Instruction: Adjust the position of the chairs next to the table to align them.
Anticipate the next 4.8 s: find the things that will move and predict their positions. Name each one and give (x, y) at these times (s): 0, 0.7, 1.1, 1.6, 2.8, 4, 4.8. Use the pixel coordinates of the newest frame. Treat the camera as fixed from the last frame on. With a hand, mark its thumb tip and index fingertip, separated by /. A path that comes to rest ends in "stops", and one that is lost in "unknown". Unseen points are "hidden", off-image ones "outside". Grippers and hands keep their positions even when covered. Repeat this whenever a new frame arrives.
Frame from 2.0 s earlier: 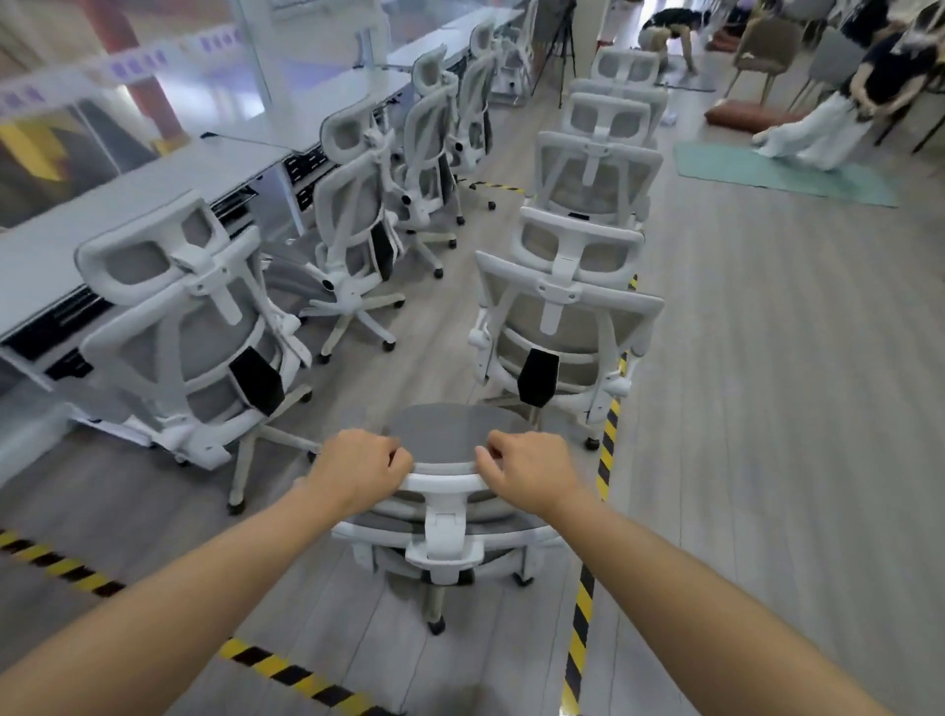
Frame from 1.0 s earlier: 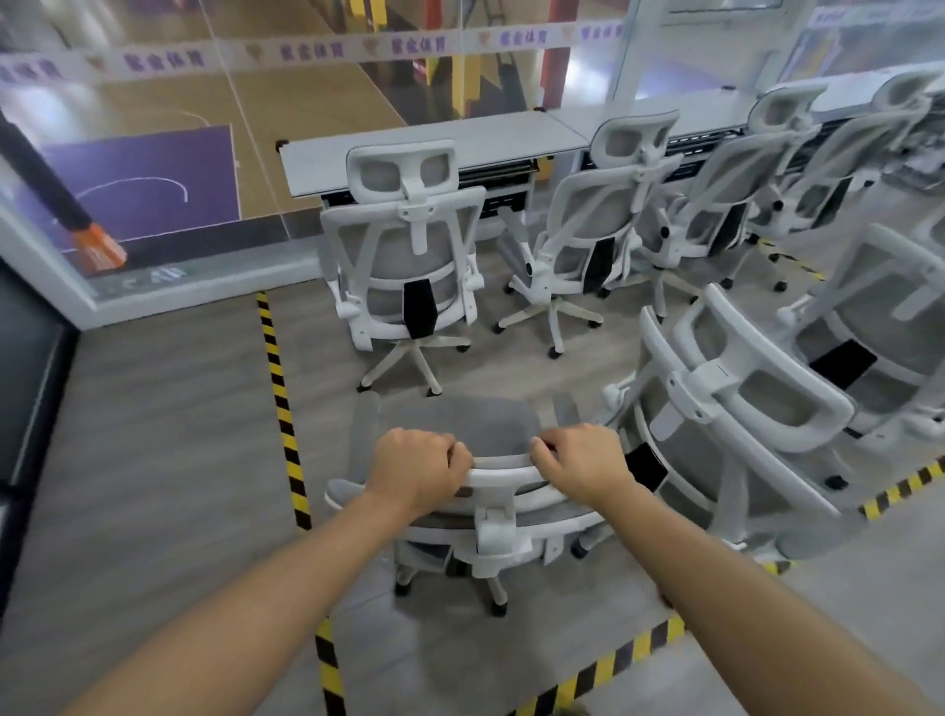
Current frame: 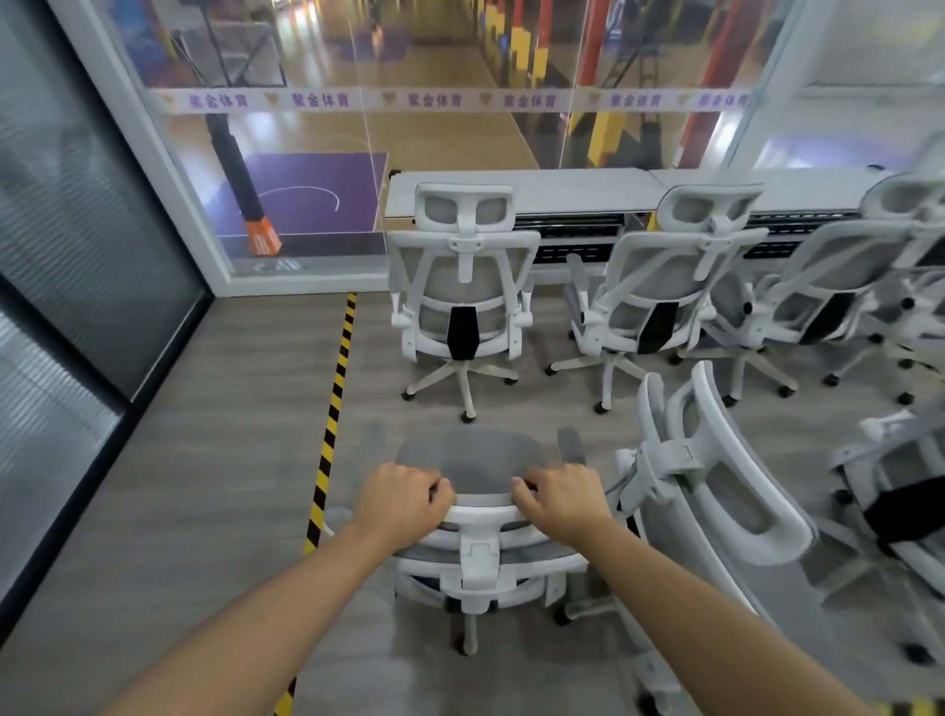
white office chair with grey mesh: (475, 539) (474, 543) (471, 542) (466, 544) (460, 546) (465, 547) (503, 534)
white office chair with grey mesh: (709, 524) (709, 524) (709, 524) (709, 524) (709, 524) (709, 524) (702, 557)
left hand: (439, 480)/(417, 507) (444, 492)/(422, 521) (439, 494)/(419, 522) (428, 501)/(407, 536) (421, 500)/(405, 524) (527, 455)/(512, 472) (741, 392)/(719, 402)
right hand: (519, 477)/(546, 499) (523, 486)/(553, 507) (521, 487)/(553, 509) (514, 492)/(544, 508) (504, 492)/(531, 511) (633, 443)/(644, 463) (748, 436)/(748, 466)

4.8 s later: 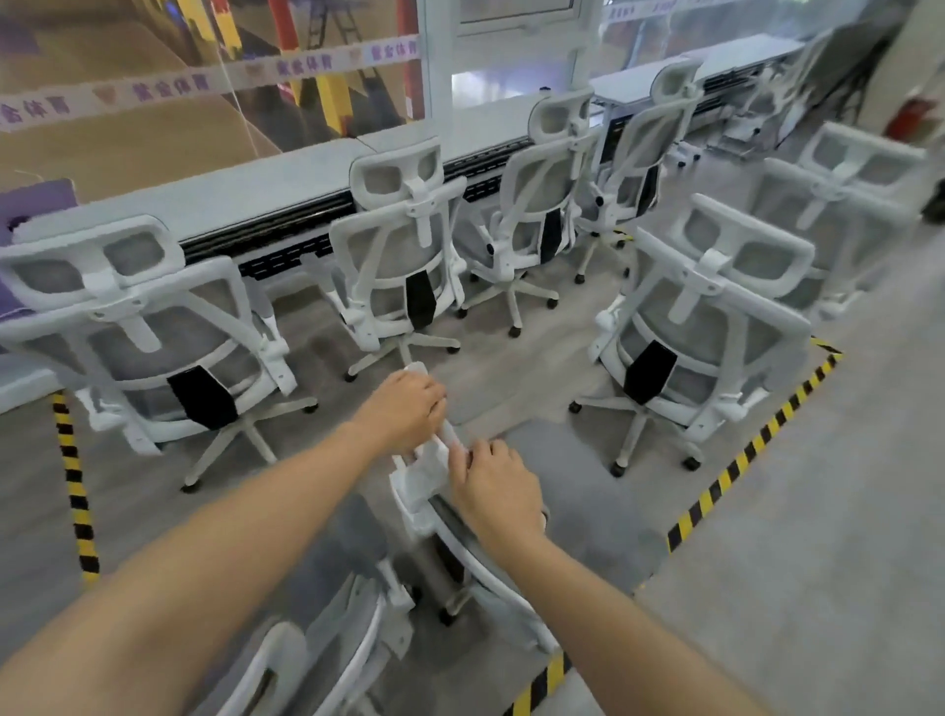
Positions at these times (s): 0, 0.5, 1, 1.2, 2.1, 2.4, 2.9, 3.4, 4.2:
white office chair with grey mesh: (509, 531) (510, 472) (548, 417) (573, 401) (644, 387) (675, 373) (699, 375) (698, 386) (685, 379)
left hand: (442, 398)/(437, 409) (451, 379)/(439, 394) (493, 365)/(483, 382) (530, 357)/(519, 376) (601, 357)/(599, 385) (632, 346)/(630, 372) (654, 354)/(660, 377) (656, 361)/(658, 388) (643, 353)/(650, 377)
right hand: (459, 448)/(478, 470) (488, 414)/(504, 439) (548, 369)/(560, 386) (588, 347)/(602, 363) (636, 330)/(661, 339) (660, 318)/(679, 326) (697, 319)/(712, 328) (700, 326)/(708, 337) (683, 321)/(695, 332)

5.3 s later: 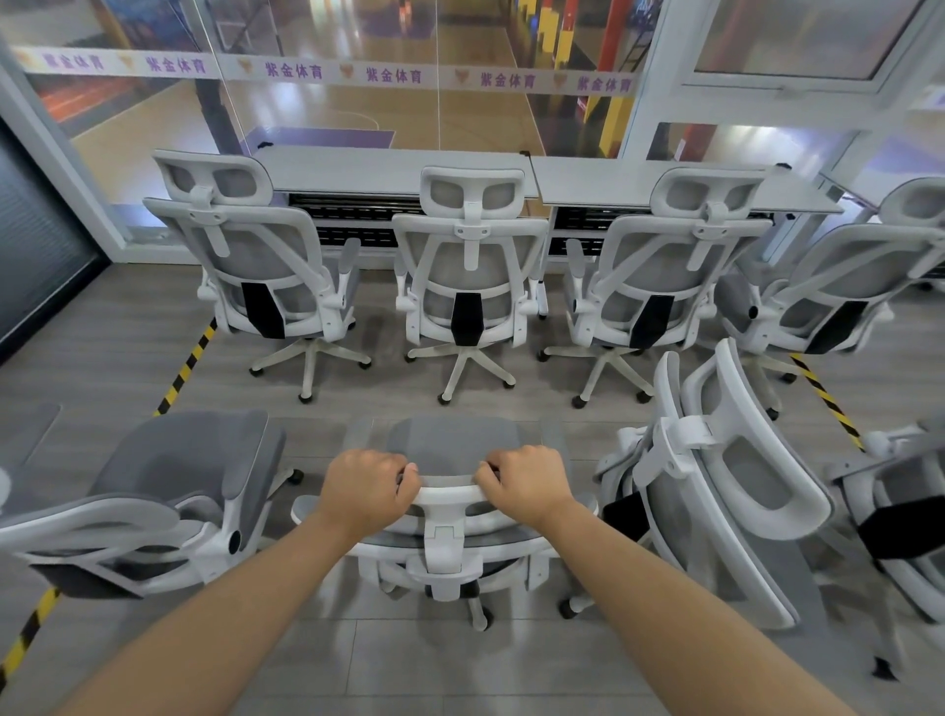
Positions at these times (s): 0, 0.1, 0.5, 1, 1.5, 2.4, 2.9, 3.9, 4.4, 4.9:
white office chair with grey mesh: (449, 527) (448, 527) (447, 526) (444, 524) (446, 526) (510, 507) stops
white office chair with grey mesh: (712, 490) (712, 490) (712, 490) (712, 490) (707, 517) (719, 528) (712, 497) (781, 491) (830, 502) (845, 518)
left hand: (403, 462)/(381, 493) (403, 462)/(380, 493) (401, 463)/(380, 492) (408, 460)/(384, 482) (547, 422)/(535, 430) (764, 372)/(740, 382) (766, 384)/(735, 387) (881, 414)/(855, 429) (943, 431)/(923, 456) outside/(936, 474)
right hand: (488, 462)/(511, 485) (488, 461)/(511, 485) (487, 460)/(511, 485) (486, 462)/(509, 488) (667, 446)/(679, 470) (768, 412)/(766, 445) (794, 414)/(791, 443) outside outside outside

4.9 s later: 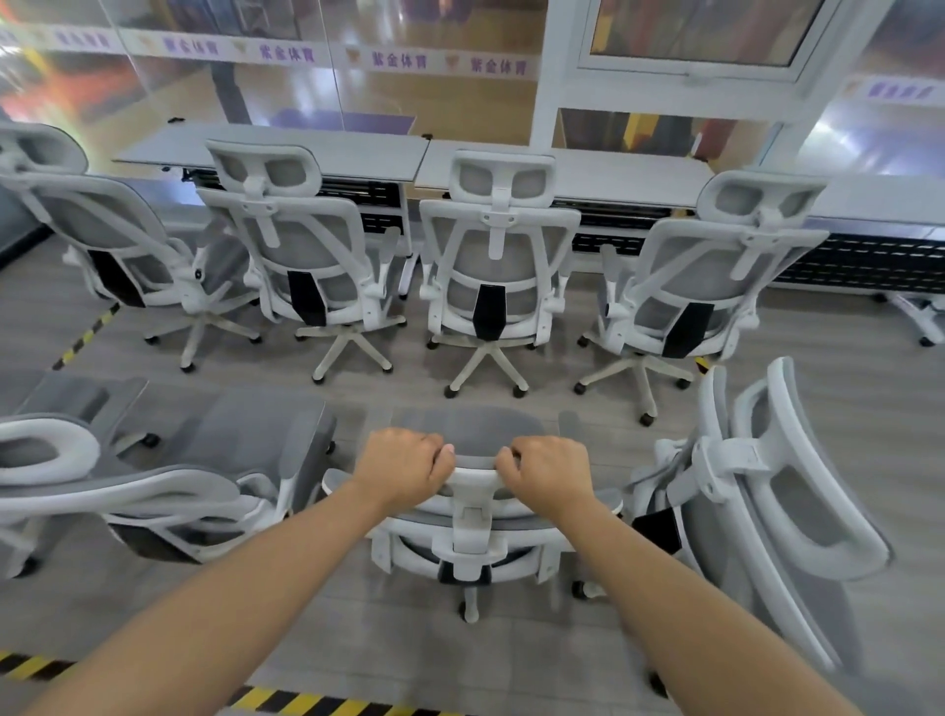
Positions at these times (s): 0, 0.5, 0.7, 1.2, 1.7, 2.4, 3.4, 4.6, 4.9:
white office chair with grey mesh: (470, 514) (466, 517) (464, 516) (460, 514) (455, 514) (465, 515) (463, 516) (512, 501) (512, 501)
white office chair with grey mesh: (746, 514) (746, 514) (746, 514) (746, 514) (746, 514) (746, 514) (746, 514) (741, 554) (734, 551)
left hand: (443, 443)/(419, 466) (438, 447)/(411, 470) (435, 445)/(408, 467) (426, 445)/(400, 468) (422, 446)/(395, 469) (432, 444)/(409, 468) (431, 443)/(406, 465) (751, 409)/(734, 408) (824, 403)/(801, 409)
right hand: (511, 449)/(533, 477) (504, 453)/(528, 482) (500, 451)/(523, 480) (493, 451)/(515, 479) (491, 451)/(511, 478) (503, 450)/(523, 476) (499, 449)/(519, 476) (816, 446)/(816, 443) (839, 436)/(817, 471)

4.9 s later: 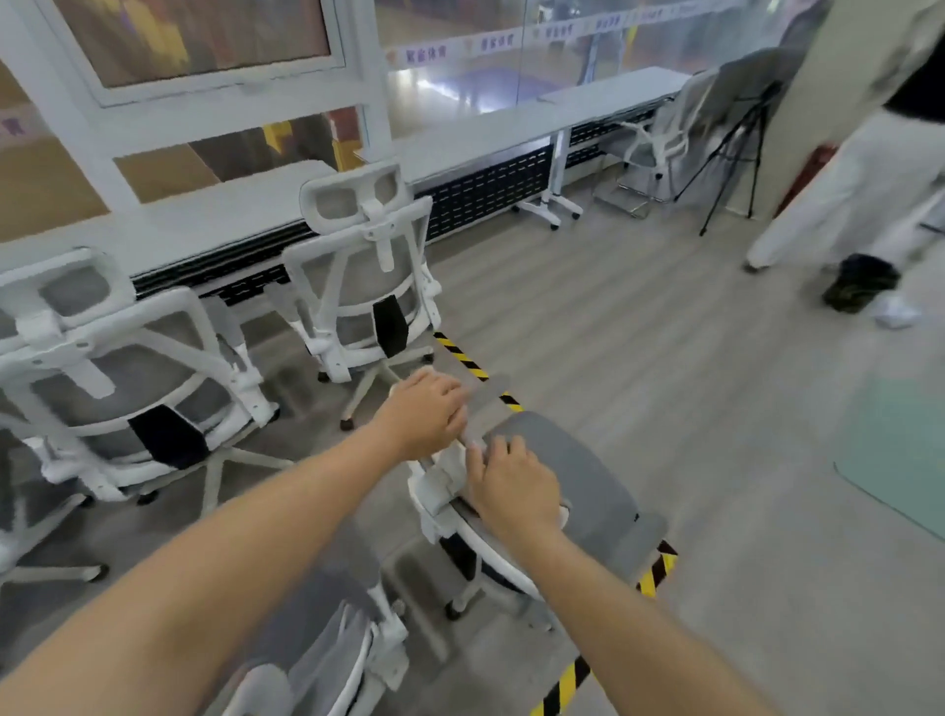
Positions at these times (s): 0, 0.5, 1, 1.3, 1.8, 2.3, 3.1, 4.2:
white office chair with grey mesh: (517, 509) (514, 471) (601, 431) (646, 419) (671, 410) (718, 413) (707, 421) (693, 418)
left hand: (461, 404)/(457, 409) (470, 399)/(447, 415) (544, 384)/(526, 404) (592, 382)/(575, 409) (606, 380)/(587, 409) (636, 403)/(639, 429) (623, 406)/(620, 431) (610, 408)/(611, 437)
right hand: (476, 441)/(492, 464) (488, 431)/(513, 457) (585, 389)/(606, 409) (636, 368)/(644, 388) (636, 363)/(662, 375) (670, 372)/(697, 376) (663, 373)/(688, 382) (652, 373)/(674, 379)

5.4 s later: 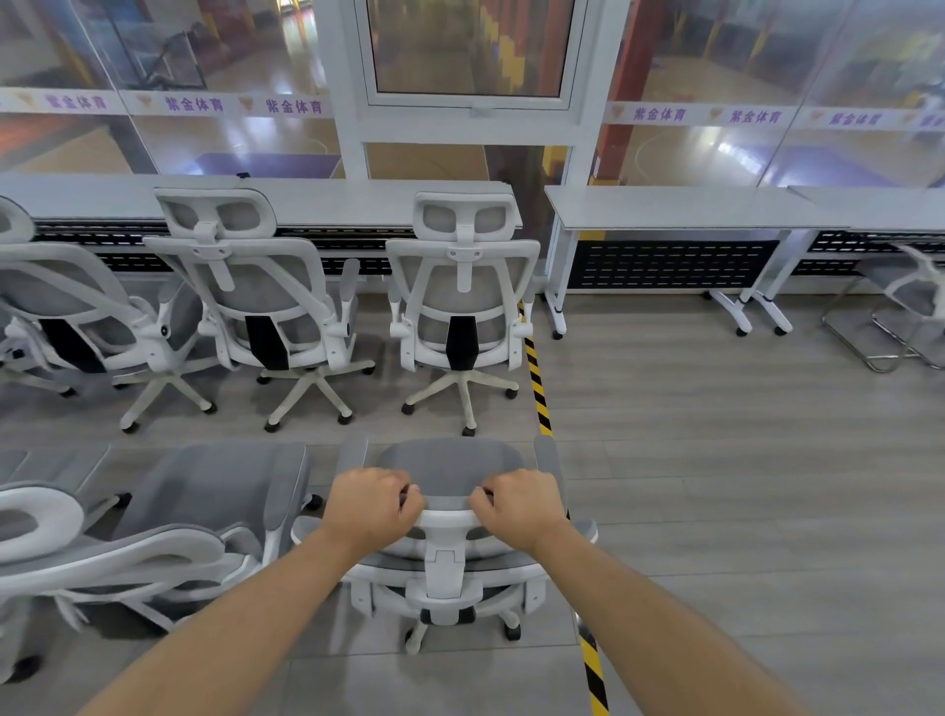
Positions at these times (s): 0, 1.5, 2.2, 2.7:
white office chair with grey mesh: (446, 549) (442, 574) (444, 564) (447, 567)
left hand: (408, 487)/(385, 511) (403, 507)/(377, 532) stops
right hand: (481, 488)/(506, 514) (480, 509)/(506, 535) stops

